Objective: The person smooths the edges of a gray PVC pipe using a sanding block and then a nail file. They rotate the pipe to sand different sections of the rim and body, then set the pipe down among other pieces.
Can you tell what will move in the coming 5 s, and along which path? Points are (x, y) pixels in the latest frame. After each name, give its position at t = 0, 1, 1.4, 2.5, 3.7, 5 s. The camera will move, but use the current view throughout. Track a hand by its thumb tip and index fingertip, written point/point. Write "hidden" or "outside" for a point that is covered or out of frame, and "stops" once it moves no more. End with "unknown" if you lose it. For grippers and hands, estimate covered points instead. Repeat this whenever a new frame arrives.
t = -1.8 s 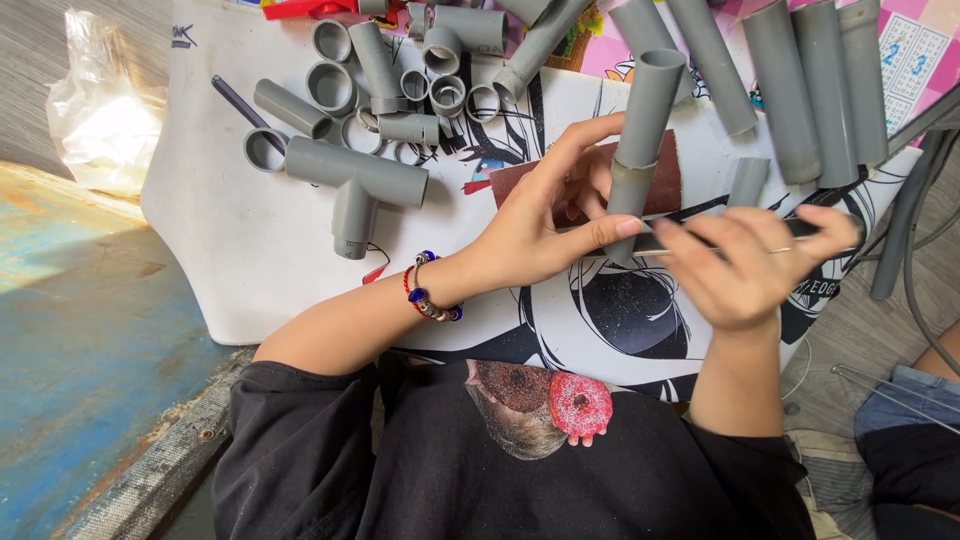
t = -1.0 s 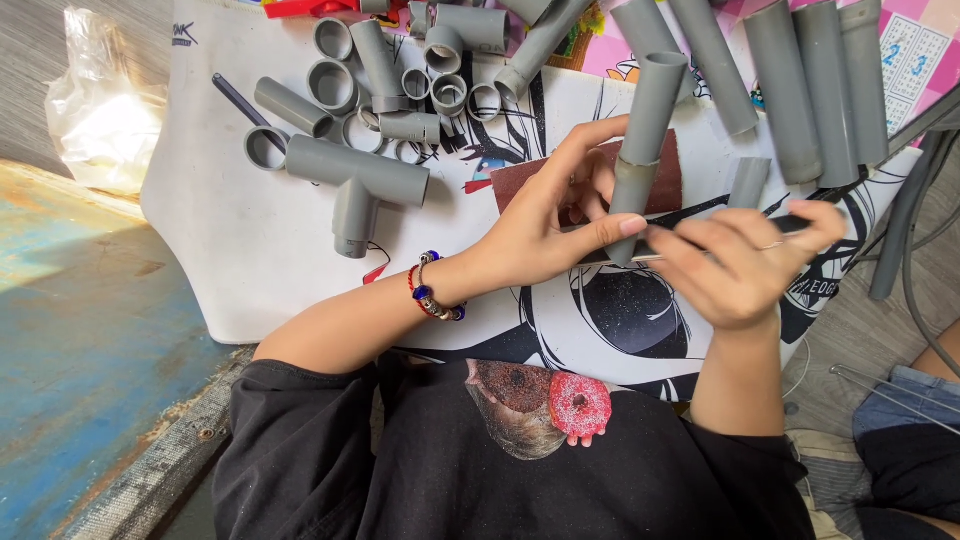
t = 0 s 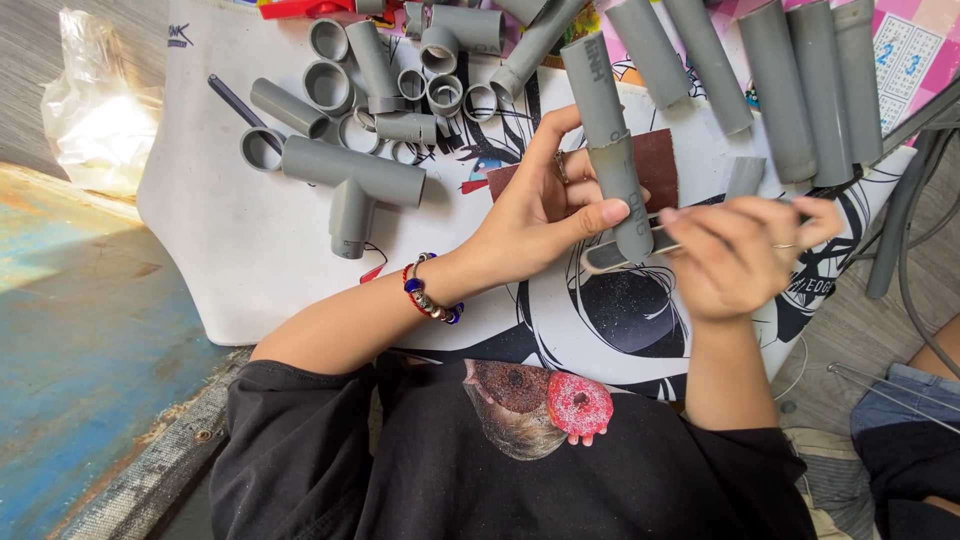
gray PVC pipe with a joint: (609, 147) (609, 161) (604, 157) (603, 159) (585, 136) (596, 149)
black nail file: (678, 237) (653, 251) (680, 231) (671, 235) (639, 266) (654, 261)
left hand: (617, 217)/(603, 115) (621, 225)/(605, 133) (620, 221)/(601, 126) (618, 226)/(600, 120) (606, 197)/(578, 114) (614, 209)/(594, 134)
right hand: (670, 210)/(658, 213) (631, 215)/(640, 224) (689, 206)/(667, 209) (681, 204)/(667, 205) (610, 261)/(628, 243) (676, 229)/(663, 258)

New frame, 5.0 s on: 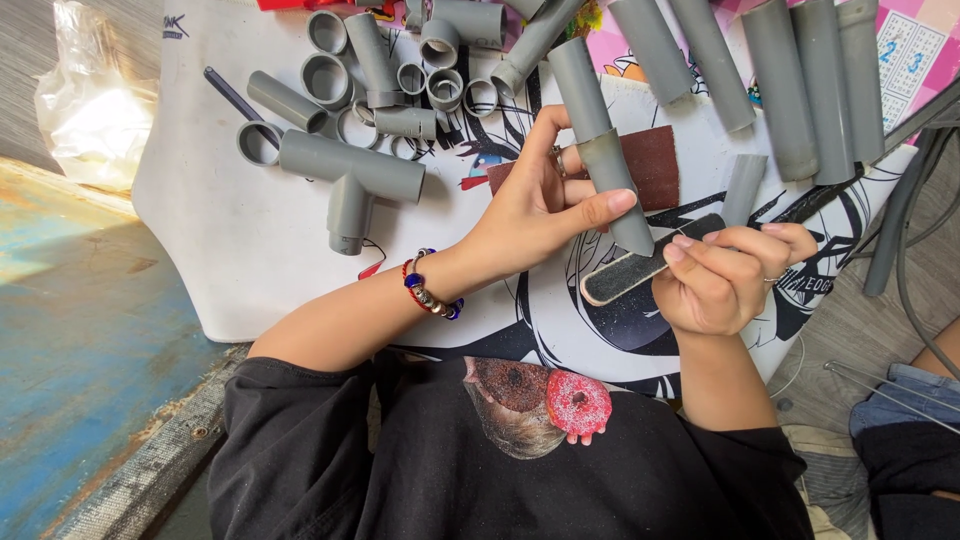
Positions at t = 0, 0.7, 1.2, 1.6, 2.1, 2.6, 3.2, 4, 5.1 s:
gray PVC pipe with a joint: (600, 145) (604, 153) (618, 164) (617, 165) (614, 162) (599, 111) (638, 160) (599, 115) (661, 243)
black nail file: (657, 260) (650, 262) (653, 243) (641, 251) (636, 251) (646, 277) (683, 278) (644, 295) (756, 222)
left hand: (617, 206)/(598, 130) (621, 216)/(606, 130) (630, 236)/(638, 129) (630, 230)/(636, 131) (631, 226)/(633, 133) (606, 178)/(605, 79) (625, 234)/(639, 131) (598, 172)/(605, 85) (627, 258)/(667, 200)
right hand: (679, 227)/(666, 256) (667, 235)/(669, 254) (663, 206)/(669, 243) (645, 222)/(663, 244) (638, 230)/(663, 247) (644, 263)/(672, 261) (601, 263)/(688, 242) (604, 245)/(617, 233) (675, 222)/(674, 165)

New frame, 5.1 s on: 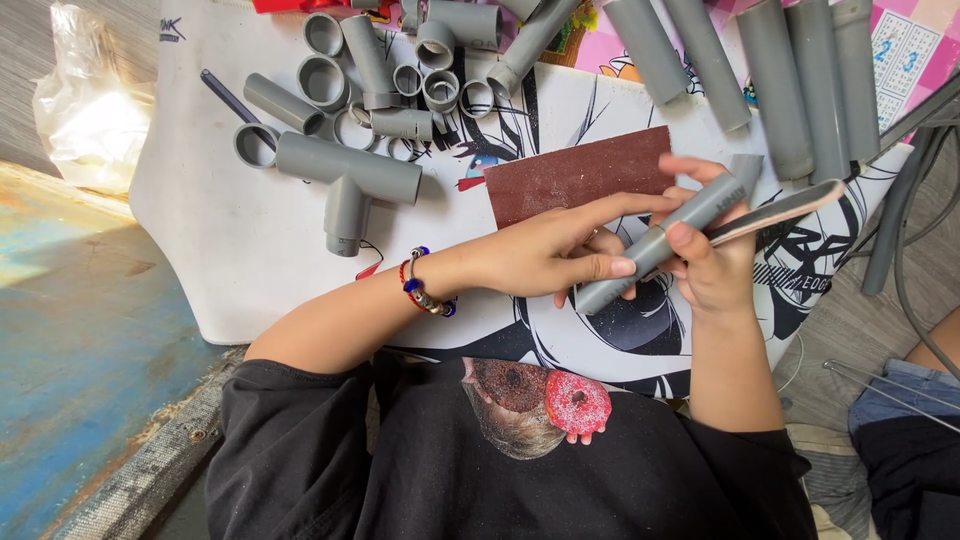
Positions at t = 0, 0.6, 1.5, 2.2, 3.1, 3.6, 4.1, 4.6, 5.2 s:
gray PVC pipe with a joint: (658, 243) (681, 221) (681, 231) (725, 271) (594, 238) (588, 243) stops
black nail file: (753, 222) (702, 274) (715, 280) (788, 365) (612, 334) (590, 318) stops
left hand: (625, 258)/(664, 200) (592, 145)/(590, 128) (596, 149)/(592, 138) (618, 196)/(646, 135) (605, 193)/(631, 150) (604, 195)/(641, 177) (602, 195)/(646, 182) (604, 195)/(635, 173) (603, 200)/(628, 178)
right hand: (673, 222)/(671, 165) (672, 212)/(725, 214) (669, 219)/(701, 220) (749, 316)/(783, 267) (549, 311)/(560, 278) (545, 293)/(549, 272) stops

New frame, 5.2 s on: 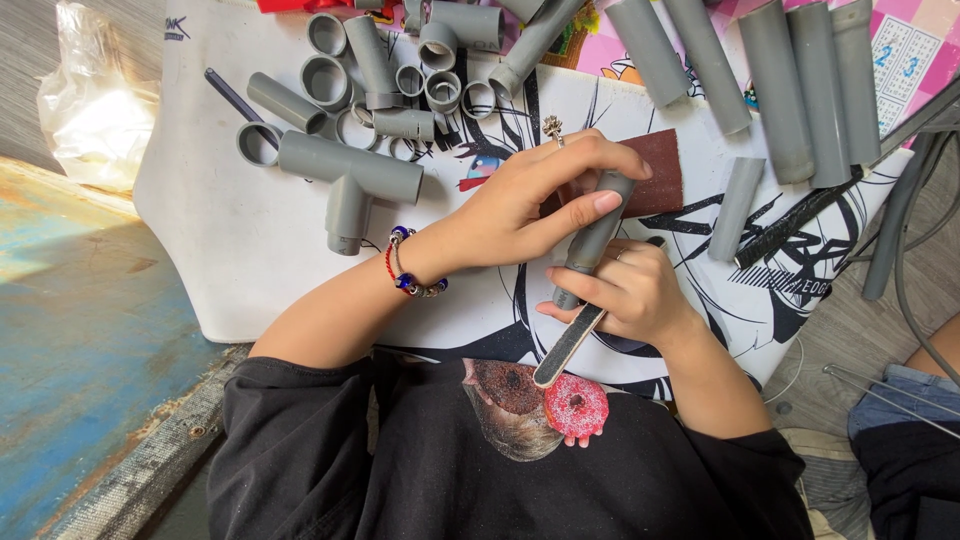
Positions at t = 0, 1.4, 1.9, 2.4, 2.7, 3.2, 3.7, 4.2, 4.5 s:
left hand: (610, 203)/(634, 182) (608, 203)/(630, 177) (613, 205)/(632, 166) (612, 196)/(658, 173) (618, 200)/(657, 177) (631, 205)/(641, 163) (627, 200)/(654, 166) (633, 205)/(642, 160) (624, 195)/(647, 153)

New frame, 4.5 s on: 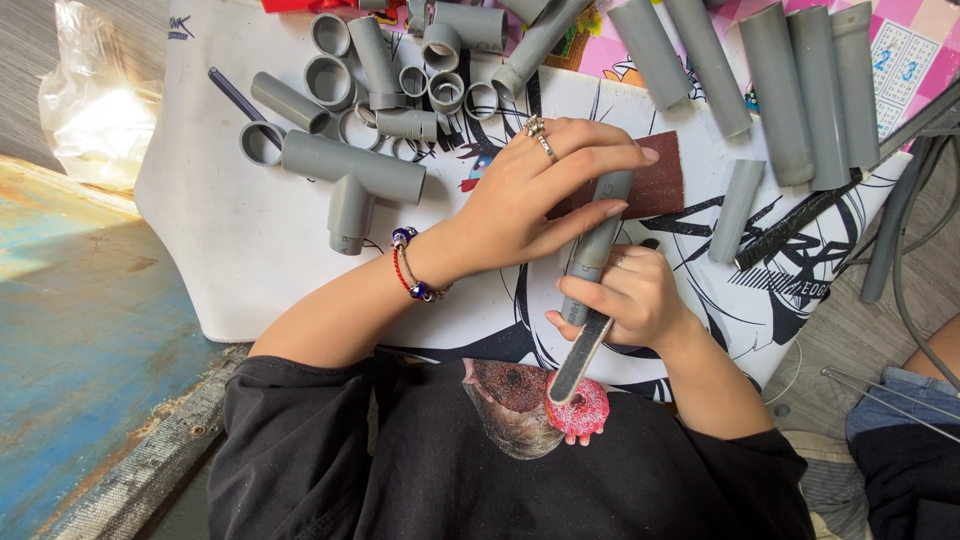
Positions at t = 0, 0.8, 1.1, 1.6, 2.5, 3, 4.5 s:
gray PVC pipe with a joint: (595, 245) (609, 260) (625, 254) (628, 249) (625, 244) (625, 242) (616, 241)
black nail file: (597, 324) (657, 346) (674, 348) (672, 344) (670, 342) (670, 340) (658, 339)
left hand: (624, 196)/(647, 154) (600, 155)/(632, 152) (597, 145)/(615, 178) (581, 152)/(621, 167) (586, 137)/(619, 166) (575, 148)/(628, 160) (578, 140)/(626, 160)
right hand: (549, 312)/(559, 282) (615, 321)/(593, 293) (633, 326)/(612, 291) (634, 312)/(617, 284) (628, 311)/(614, 280) (628, 311)/(615, 281) (616, 309)/(603, 279)

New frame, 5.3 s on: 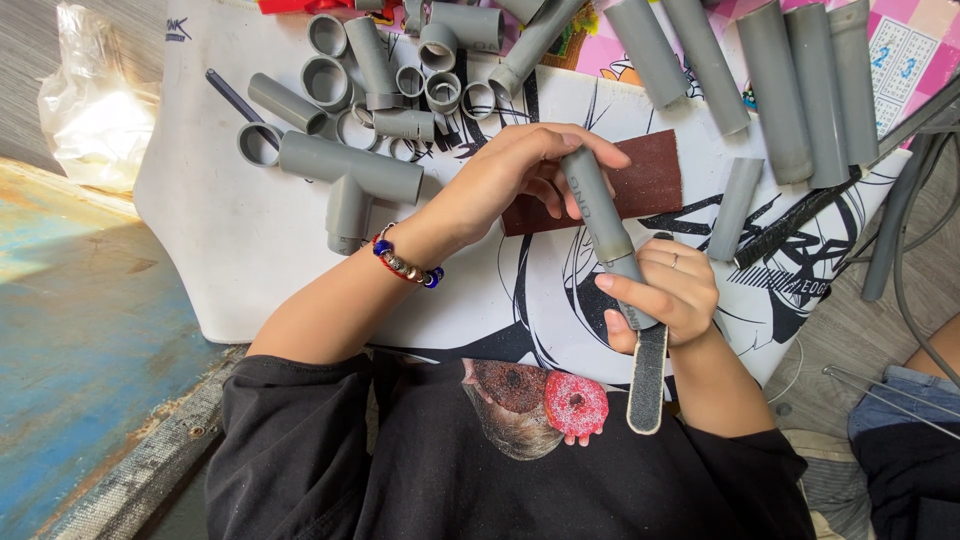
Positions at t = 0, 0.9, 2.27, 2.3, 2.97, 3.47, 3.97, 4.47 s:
gray PVC pipe with a joint: (609, 239) (604, 236) (590, 233) (590, 233) (589, 233) (589, 231) (590, 231) (599, 233)
black nail file: (651, 337) (643, 334) (625, 328) (625, 328) (623, 325) (623, 325) (626, 326) (634, 330)
left hand: (570, 138)/(619, 157) (571, 147)/(617, 159) (586, 166)/(610, 162) (586, 165)/(610, 161) (585, 166)/(609, 161) (585, 167)/(608, 162) (586, 164)/(614, 159) (574, 124)/(631, 149)
right hand: (608, 305)/(596, 277) (601, 300)/(586, 273) (583, 297)/(570, 269) (583, 297)/(571, 269) (579, 296)/(569, 268) (581, 295)/(572, 267) (583, 294)/(572, 268) (594, 294)/(580, 267)

